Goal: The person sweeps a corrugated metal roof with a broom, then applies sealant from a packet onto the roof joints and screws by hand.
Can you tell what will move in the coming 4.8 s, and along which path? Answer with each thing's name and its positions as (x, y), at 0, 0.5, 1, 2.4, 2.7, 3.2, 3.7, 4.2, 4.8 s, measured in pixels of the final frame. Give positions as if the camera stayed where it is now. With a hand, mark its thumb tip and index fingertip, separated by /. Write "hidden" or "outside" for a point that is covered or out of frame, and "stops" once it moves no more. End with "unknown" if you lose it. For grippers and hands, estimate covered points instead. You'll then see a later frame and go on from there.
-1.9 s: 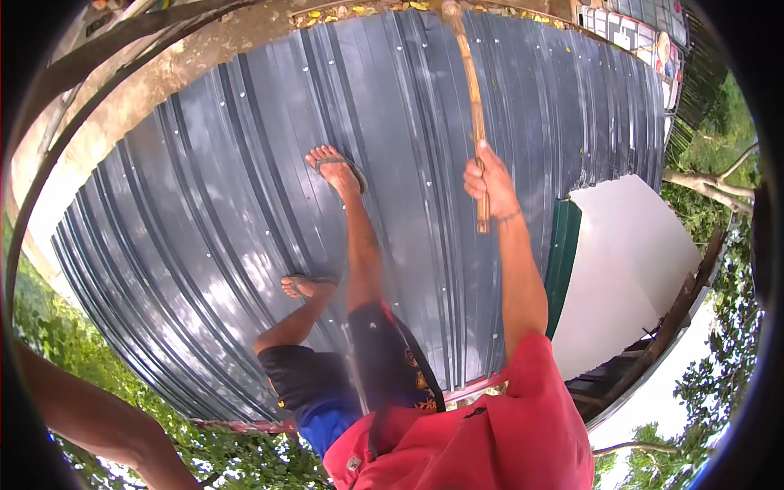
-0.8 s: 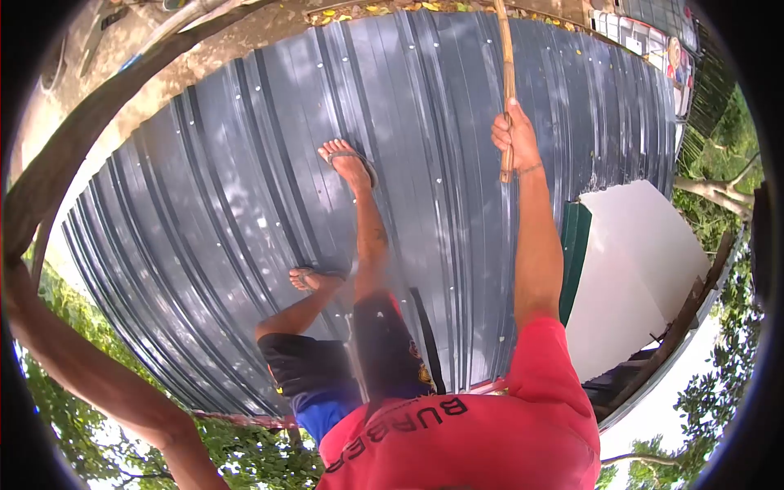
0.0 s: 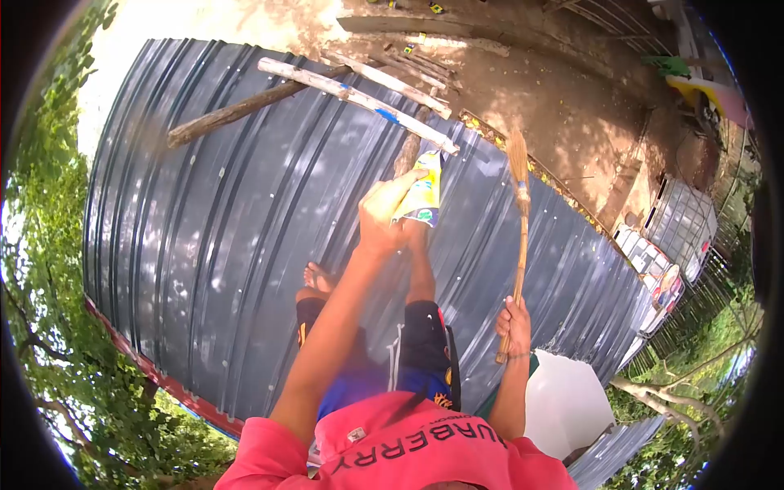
straw broom with wooden handle: (524, 233) (513, 214) (526, 241) (297, 319) (281, 326) (235, 333) (266, 327) (274, 351) (307, 447)
blue and yellow sealant packet: (420, 190) (430, 182) (405, 175) (341, 390) (396, 400) (447, 414) (394, 414) (456, 429) outside
left hand: (421, 200)/(424, 176) (424, 194)/(428, 166) (398, 184)/(405, 161) (338, 394)/(341, 390) (393, 404)/(401, 400) (444, 412)/(448, 407) (396, 415)/(397, 410) (457, 425)/(458, 424) outside/(484, 489)
right hand: (510, 295)/(512, 300) (505, 291)/(506, 297) (512, 308)/(513, 315) (360, 356)/(357, 322) (359, 351)/(354, 330) (303, 329)/(311, 316) (332, 330)/(344, 320) (315, 333)/(319, 326) (320, 432)/(309, 421)

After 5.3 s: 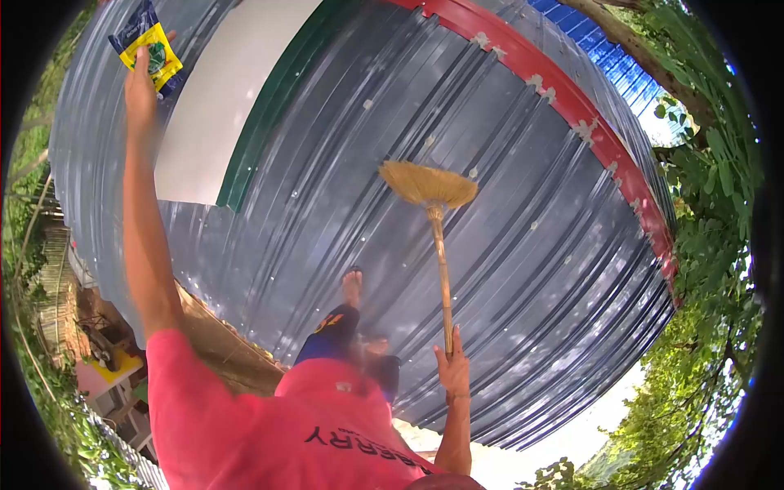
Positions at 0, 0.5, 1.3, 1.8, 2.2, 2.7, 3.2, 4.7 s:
straw broom with wooden handle: (440, 245) (329, 236) (279, 116) stops
blue and yellow sealant packet: (149, 53) (161, 62) (132, 91) (135, 93) outside outside outside (446, 7)
left hand: (145, 48)/(168, 34) (135, 53)/(158, 42) (122, 83)/(146, 74) (122, 85)/(148, 86) outside outside (423, 2)/(427, 4) (444, 7)/(444, 11)
right hand: (438, 345)/(459, 328) (370, 234)/(370, 204) (442, 89)/(444, 84) (549, 108)/(551, 108) (542, 143)/(544, 143) outside outside (451, 4)/(463, 2)

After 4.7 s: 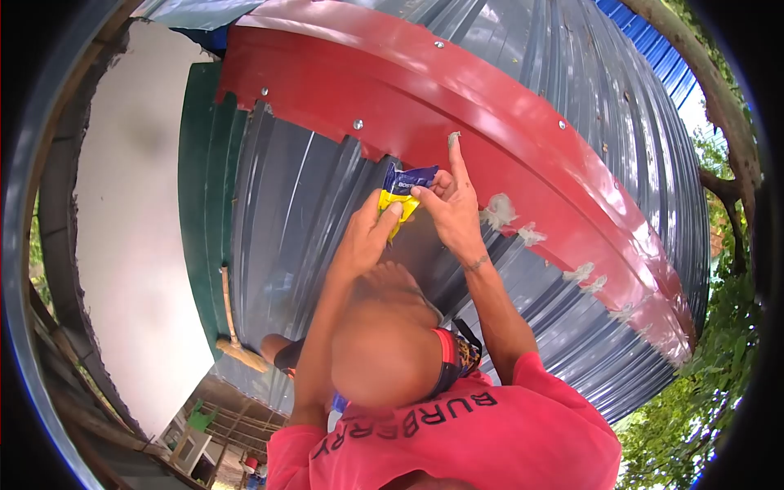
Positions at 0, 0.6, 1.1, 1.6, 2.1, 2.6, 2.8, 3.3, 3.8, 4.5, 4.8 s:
blue and yellow sealant packet: (403, 196) (391, 200) (394, 193) (379, 181) (317, 195) (368, 191) (377, 190) (387, 191) stops
left hand: (395, 202)/(400, 199) (386, 198)/(388, 194) (387, 193)/(388, 188) (367, 181)/(364, 172) (311, 194)/(308, 190) (366, 190)/(363, 188) (375, 187)/(373, 183) (387, 188)/(384, 185) stops
right hand: (415, 190)/(456, 139) (414, 194)/(406, 169) (416, 185)/(404, 170) (418, 168)/(403, 159) (509, 254)/(514, 229) (508, 267)/(515, 238) (514, 266)/(518, 235) (508, 273)/(509, 240) (517, 266)/(515, 234) (512, 269)/(510, 236) (512, 273)/(507, 242)

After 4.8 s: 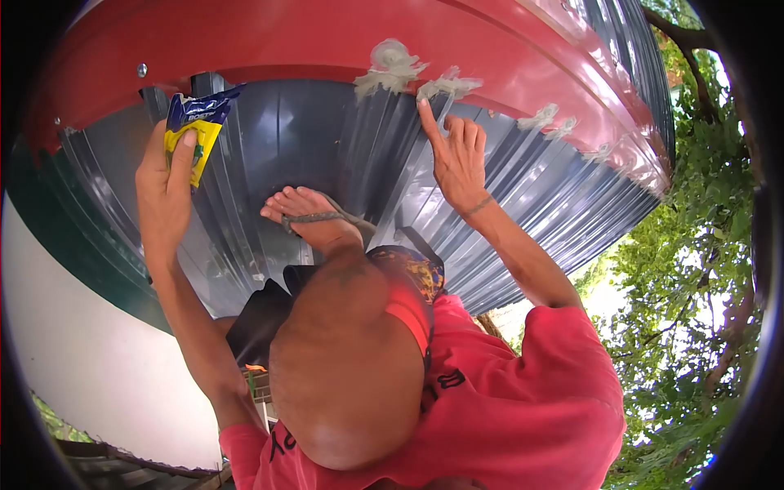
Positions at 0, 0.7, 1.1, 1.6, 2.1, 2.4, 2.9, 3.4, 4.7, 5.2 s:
blue and yellow sealant packet: (196, 129) (192, 130) (188, 133) (188, 138) (187, 141) (185, 142) (186, 143) (190, 143) (198, 146) (198, 151)
left hand: (187, 131)/(191, 124) (182, 129)/(188, 126) (180, 134)/(186, 128) (179, 136)/(183, 126) (178, 141)/(181, 131) (176, 141)/(181, 132) (177, 142)/(181, 129) (182, 143)/(186, 130) (190, 146)/(191, 131) (190, 151)/(192, 138)
right hand: (447, 142)/(423, 103) (472, 131)/(434, 97) (484, 120)/(449, 85) (491, 110)/(460, 74) (469, 121)/(430, 93) (477, 120)/(442, 88) (459, 128)/(422, 100) (454, 132)/(422, 98) (446, 137)/(406, 112) (470, 127)/(430, 100)

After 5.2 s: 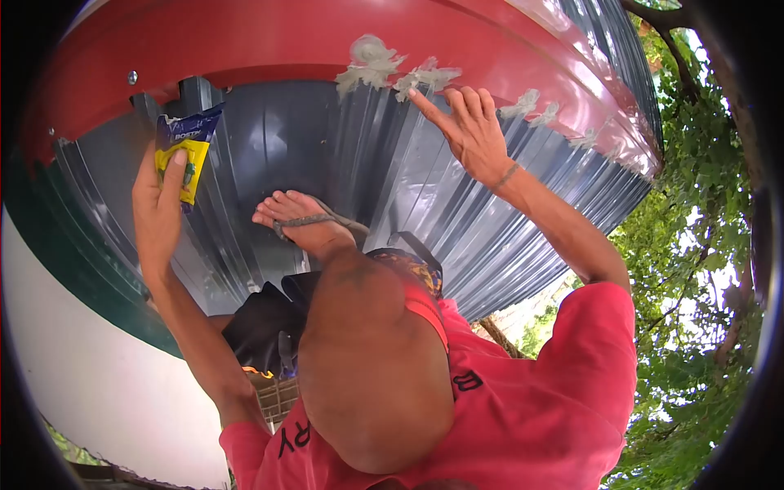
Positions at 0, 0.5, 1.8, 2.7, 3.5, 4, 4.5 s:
blue and yellow sealant packet: (186, 151) (183, 168) (191, 173) (170, 213) (156, 226) (151, 207) (168, 261)
left hand: (178, 150)/(181, 140) (177, 168)/(180, 160) (185, 173)/(188, 166) (162, 223)/(177, 218) (141, 230)/(157, 227) (139, 213)/(144, 210) (164, 272)/(167, 268)
right hand: (453, 116)/(410, 91) (453, 112)/(413, 84) (421, 143)/(381, 115) (241, 150)/(201, 109) (145, 198)/(133, 205) (139, 170)/(132, 181) (187, 82)/(154, 103)

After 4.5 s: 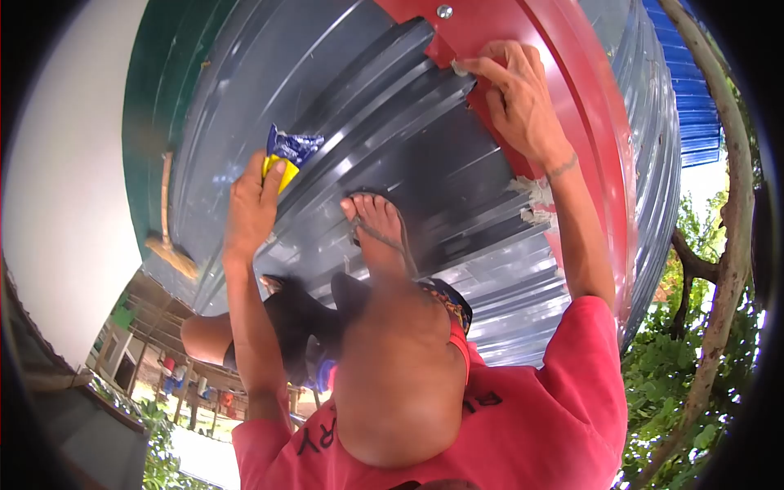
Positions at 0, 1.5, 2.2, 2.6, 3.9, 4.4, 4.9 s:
blue and yellow sealant packet: (289, 157) (284, 165) (289, 162) (285, 163) (284, 169) (282, 169) (346, 171)
left hand: (278, 162)/(276, 159) (280, 168)/(278, 163) (283, 166)/(282, 161) (279, 167)/(279, 164) (277, 171)/(279, 170) (277, 172)/(279, 172) (329, 176)/(331, 167)
right hand: (495, 90)/(467, 66) (464, 89)/(441, 58) (503, 83)/(456, 63) (515, 110)/(482, 76) (513, 123)/(480, 82) (541, 109)/(517, 66) (431, 183)/(407, 134)

